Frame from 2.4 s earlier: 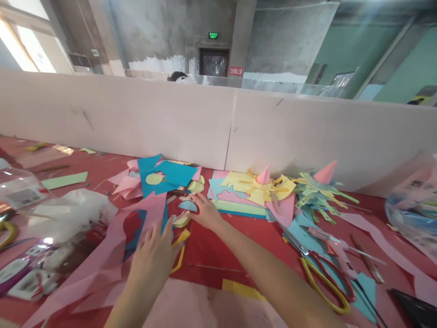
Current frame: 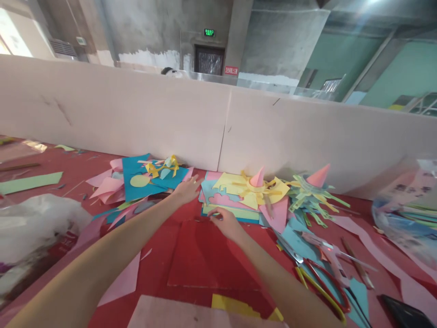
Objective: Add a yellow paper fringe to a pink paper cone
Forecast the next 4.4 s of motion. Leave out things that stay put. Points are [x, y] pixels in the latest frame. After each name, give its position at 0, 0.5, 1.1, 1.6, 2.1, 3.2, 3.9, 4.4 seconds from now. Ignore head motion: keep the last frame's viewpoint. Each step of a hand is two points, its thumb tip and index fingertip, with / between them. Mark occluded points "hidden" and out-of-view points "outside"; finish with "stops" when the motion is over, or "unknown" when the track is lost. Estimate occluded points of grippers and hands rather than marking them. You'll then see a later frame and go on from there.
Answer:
light blue paper sheet with cutouts: [211, 191] [211, 191] [211, 191] [208, 189] [203, 189] [167, 176] stops
large pink paper sheet: [212, 177] [212, 177] [212, 177] [212, 177] [212, 177] [212, 177] [213, 189] [215, 190]
left hand: [198, 190]/[201, 178] [189, 187]/[191, 185] [195, 187]/[193, 182] [191, 171]/[193, 166] [185, 161]/[193, 163] [166, 167]/[164, 158] [207, 187]/[203, 184] [209, 191]/[207, 188]
right hand: [213, 218]/[209, 217] [227, 211]/[221, 209] [221, 205]/[219, 202] [204, 202]/[204, 204] [223, 175]/[221, 184] [216, 207]/[214, 200] [222, 207]/[217, 204] [227, 199]/[225, 197]

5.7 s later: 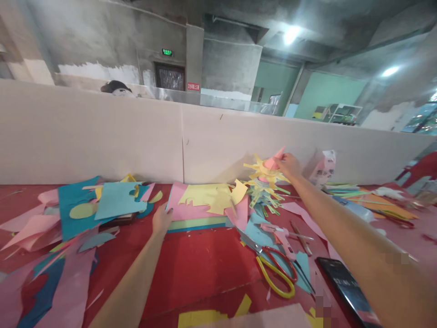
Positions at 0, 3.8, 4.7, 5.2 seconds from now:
large pink paper sheet: [186, 207] [182, 205] [186, 244] [189, 253]
left hand: [171, 208]/[171, 203] [170, 186]/[168, 189] [153, 196]/[155, 188] [200, 231]/[204, 216]
right hand: [276, 158]/[279, 158] [191, 211]/[189, 201] [218, 264]/[194, 244] [200, 297]/[194, 256]

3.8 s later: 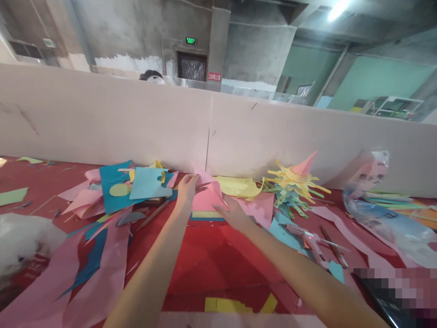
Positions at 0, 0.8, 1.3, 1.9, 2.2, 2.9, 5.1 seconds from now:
large pink paper sheet: [208, 195] [212, 233] [215, 243] [216, 242] [218, 248] [222, 251] [226, 250]
pink paper offcut: [260, 209] [260, 209] [260, 209] [264, 200] [264, 202] [276, 194] hidden
left hand: [198, 175]/[196, 178] [182, 184]/[183, 176] [226, 223]/[229, 209] [243, 265]/[241, 232] [244, 281]/[245, 238] [257, 283]/[247, 240] [259, 279]/[252, 243]
right hand: [217, 202]/[215, 192] [243, 258]/[219, 235] [227, 286]/[219, 246] [254, 212]/[251, 205] [245, 209]/[245, 203] [284, 203]/[280, 191] [237, 204]/[238, 198]

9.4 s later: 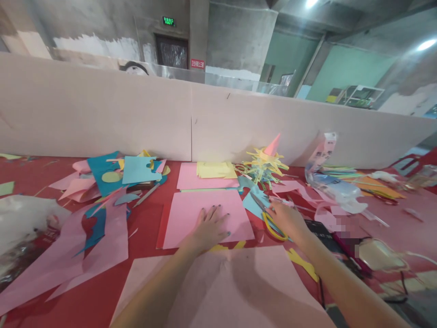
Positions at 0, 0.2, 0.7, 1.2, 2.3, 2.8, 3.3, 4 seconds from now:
large pink paper sheet: [205, 217] [205, 217] [205, 217] [207, 214] [207, 213] [210, 207] [209, 213] [204, 210]
left hand: [228, 232]/[229, 215] [228, 231]/[229, 214] [232, 241]/[230, 212] [227, 226]/[226, 219] [224, 224]/[225, 225] [227, 220]/[226, 222] [213, 204]/[209, 191] [193, 198]/[195, 188]
right hand: [270, 208]/[271, 213] [245, 180]/[244, 184] [244, 199]/[243, 202] [247, 199]/[246, 207] [245, 200]/[244, 198] [245, 200]/[249, 188] [249, 193]/[244, 194] [218, 217]/[224, 196]

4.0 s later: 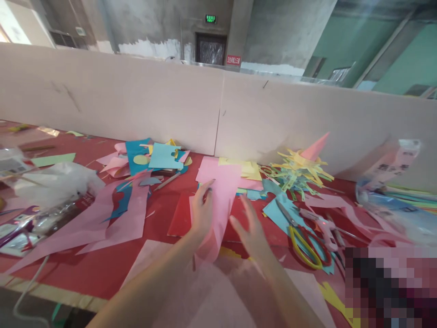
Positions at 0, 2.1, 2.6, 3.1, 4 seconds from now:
large pink paper sheet: [220, 208] [232, 216] [230, 215] [228, 216] [224, 215]
left hand: [210, 192]/[214, 182] [223, 204]/[226, 204] [218, 208]/[223, 205] [214, 207]/[223, 203] [215, 203]/[214, 198]
right hand: [235, 219]/[244, 196] [259, 208]/[258, 201] [258, 205]/[256, 203] [252, 204]/[251, 201] [249, 207]/[246, 202]

